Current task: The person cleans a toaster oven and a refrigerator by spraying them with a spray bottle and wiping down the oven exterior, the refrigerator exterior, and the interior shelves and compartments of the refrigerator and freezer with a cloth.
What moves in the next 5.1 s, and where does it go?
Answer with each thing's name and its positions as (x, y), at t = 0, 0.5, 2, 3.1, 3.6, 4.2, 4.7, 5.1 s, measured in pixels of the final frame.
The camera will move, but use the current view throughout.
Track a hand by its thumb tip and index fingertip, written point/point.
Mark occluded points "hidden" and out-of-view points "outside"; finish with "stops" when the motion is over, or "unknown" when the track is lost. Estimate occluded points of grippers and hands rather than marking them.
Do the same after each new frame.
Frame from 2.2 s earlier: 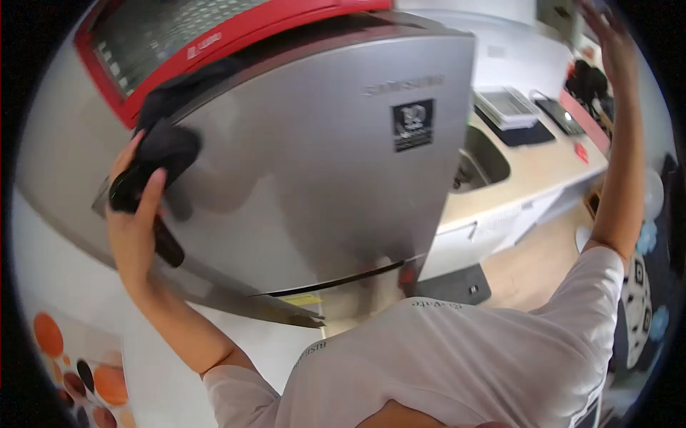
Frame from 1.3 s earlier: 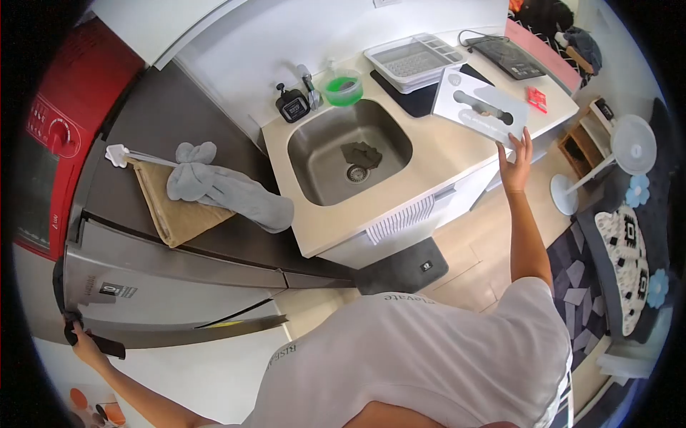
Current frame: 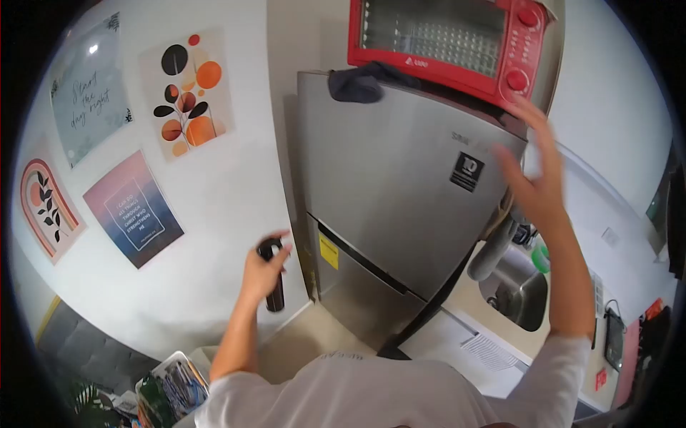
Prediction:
dark spray bottle: (273, 278) (244, 305) (248, 292) (245, 313) (244, 332) (249, 338) (250, 343) (266, 339)
dark gray cloth: (362, 83) (341, 79) (312, 105) (324, 184) (350, 262) (317, 235) (387, 304) (310, 248)
left hand: (290, 247)/(287, 236) (259, 282)/(260, 274) (257, 267)/(258, 263) (254, 291)/(256, 288) (251, 309)/(252, 305) (255, 318)/(255, 315) (255, 324)/(256, 322) (271, 326)/(269, 325)
right hand: (503, 147)/(510, 108) (335, 89)/(350, 71) (298, 119)/(303, 99) (301, 172)/(298, 154) (357, 282)/(351, 262) (319, 246)/(308, 230) (381, 304)/(367, 294) (322, 268)/(310, 256)

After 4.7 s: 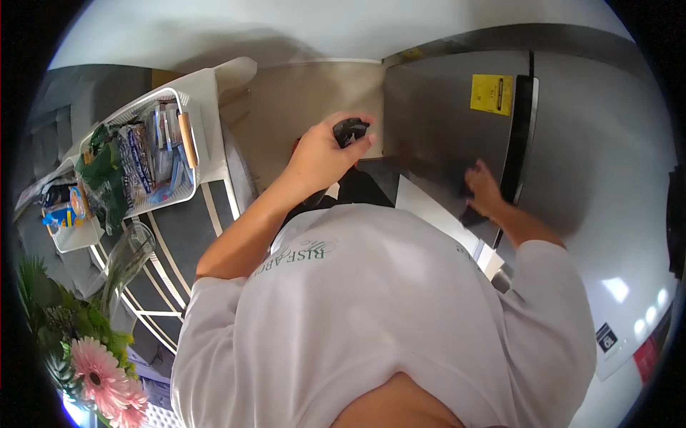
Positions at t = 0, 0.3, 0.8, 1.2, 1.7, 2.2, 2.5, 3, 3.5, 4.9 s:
dark spray bottle: (334, 158) (356, 155) (384, 159) (410, 121) (392, 122) (345, 143) (334, 154) (330, 162) (342, 158) (329, 159)
dark gray cloth: (471, 199) (475, 60) (417, 169) (427, 82) (413, 117) (420, 160) (425, 135) (397, 125) (402, 65) (384, 148)
left hand: (372, 139)/(370, 126) (381, 143)/(375, 132) (399, 156)/(395, 148) (421, 123)/(412, 121) (400, 125)/(394, 120) (355, 143)/(347, 144) (344, 152)/(336, 155) (339, 159)/(333, 162) (351, 155)/(345, 157) (338, 155)/(333, 157)
right hand: (470, 198)/(471, 171) (462, 91)/(466, 65) (423, 169)/(422, 153) (431, 101)/(424, 91) (420, 130)/(418, 116) (428, 183)/(422, 163) (435, 143)/(435, 121) (404, 147)/(400, 135) (401, 80)/(399, 68) (392, 162)/(388, 152)

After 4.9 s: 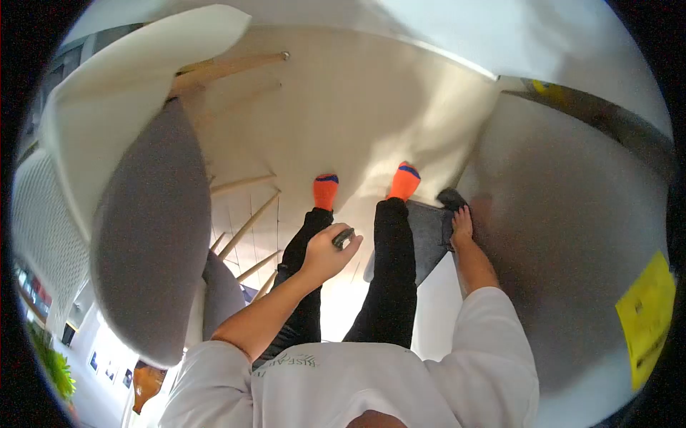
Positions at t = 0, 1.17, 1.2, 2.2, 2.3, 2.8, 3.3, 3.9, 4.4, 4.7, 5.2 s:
dark gray cloth: (451, 205) outside outside hidden hidden hidden outside (315, 377) (278, 393) (328, 374) (385, 386)
silver refrigerator door with yellow sticker: (568, 235) (568, 235) (568, 235) (568, 235) (568, 235) (568, 235) hidden (598, 404) (603, 356) (602, 390) outside
right hand: (453, 231)/(454, 213) outside/(598, 416) unknown

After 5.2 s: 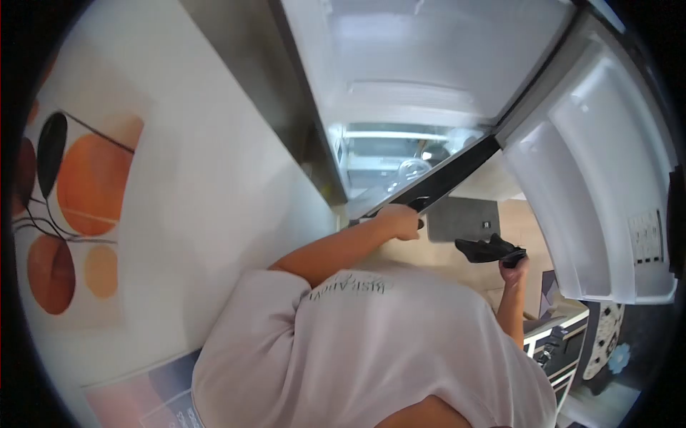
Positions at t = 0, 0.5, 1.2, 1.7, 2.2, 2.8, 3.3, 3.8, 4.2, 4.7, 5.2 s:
dark spray bottle: (419, 224) (433, 243) (412, 215) (418, 236) (448, 278) (505, 299) (485, 263) (392, 173) (364, 151) (357, 147) (356, 146)
dark gray cloth: (489, 251) (556, 301) (545, 296) (535, 283) (543, 287) (544, 294) (536, 323) (471, 213) (411, 170) (411, 156) (423, 132)
silver freezer door: (595, 177) (595, 177) (584, 184) (567, 209) (572, 201) (573, 204) (575, 211) (575, 211) (575, 211) hidden hidden
silver refrigerator door with yellow sticker: (429, 193) (431, 205) (420, 190) (427, 196) (442, 205) (475, 232) (484, 235) (494, 223) stops
left hand: (415, 239)/(405, 231) (427, 253)/(416, 249) (413, 233)/(393, 221) (425, 257)/(415, 227) (473, 291)/(452, 282) (530, 294)/(520, 296) (517, 284)/(506, 278) (416, 165)/(410, 166) (379, 141)/(377, 140) (373, 138)/(369, 138) (368, 134)/(363, 135)
right hand: (520, 251)/(516, 246) (579, 288)/(577, 288) (582, 281)/(587, 278) (571, 284)/(579, 285) (568, 283)/(581, 286) (569, 289)/(582, 285) (549, 304)/(554, 294) (481, 220)/(487, 213) (415, 173)/(417, 166) (419, 159)/(425, 156) (428, 125)/(433, 121)

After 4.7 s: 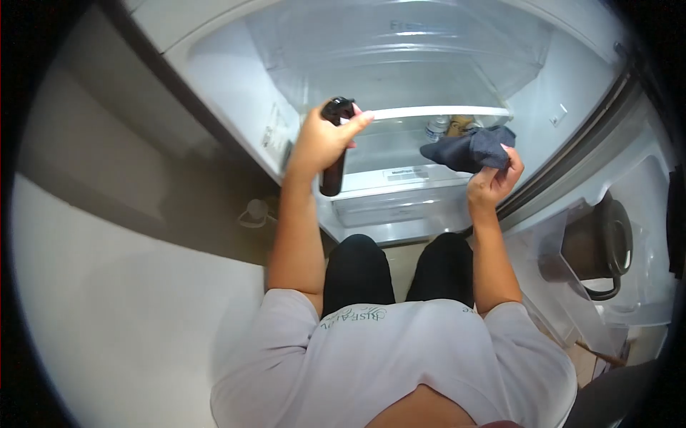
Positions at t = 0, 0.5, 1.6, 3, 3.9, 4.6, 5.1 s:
dark spray bottle: (334, 150) (334, 153) (330, 164) (332, 166) (335, 157) stops
dark gray cloth: (472, 150) (466, 105) (426, 73) (491, 101) (308, 94) (309, 95) (378, 129)
left hand: (371, 116)/(360, 120) (356, 119)/(347, 127) (336, 124)/(339, 137) (336, 125)/(338, 130) (322, 108)/(332, 114) stops
right hand: (495, 154)/(505, 145) (474, 88)/(479, 81) (356, 68)/(361, 63) (457, 94)/(459, 86) (309, 96)/(307, 86) (310, 104)/(307, 96) (397, 103)/(387, 94)

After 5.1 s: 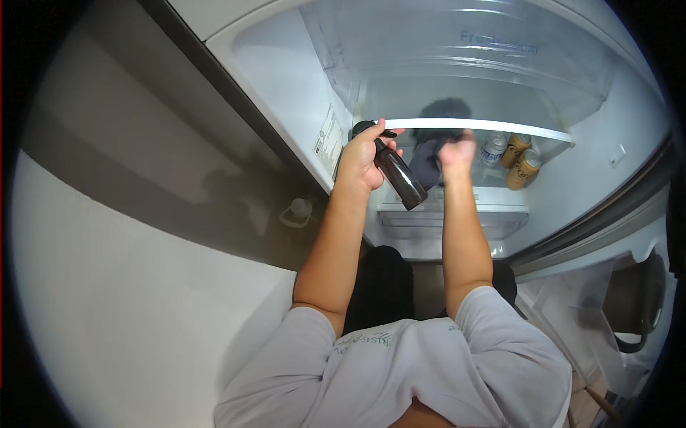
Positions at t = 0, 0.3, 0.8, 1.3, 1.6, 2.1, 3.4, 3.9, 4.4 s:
dark spray bottle: (393, 169) (395, 170) (393, 172) (378, 198) (371, 210) (377, 216) (387, 214) stops
dark gray cloth: (435, 144) (409, 159) (525, 139) (384, 109) (412, 153) (472, 178) (461, 136) (420, 131) (417, 172)
left hand: (380, 119)/(391, 126) (382, 122)/(393, 129) (381, 122)/(386, 128) (379, 150)/(372, 142) (387, 173)/(374, 157) (401, 215)/(410, 201) (401, 217)/(408, 199) (394, 221)/(404, 202) (399, 216)/(405, 201)
right hand: (457, 119)/(447, 108) (417, 131)/(401, 131) (526, 86)/(529, 77) (358, 115)/(362, 99) (388, 143)/(395, 133) (449, 164)/(461, 151) (432, 115)/(436, 114) (385, 114)/(384, 109) (394, 193)/(384, 184)

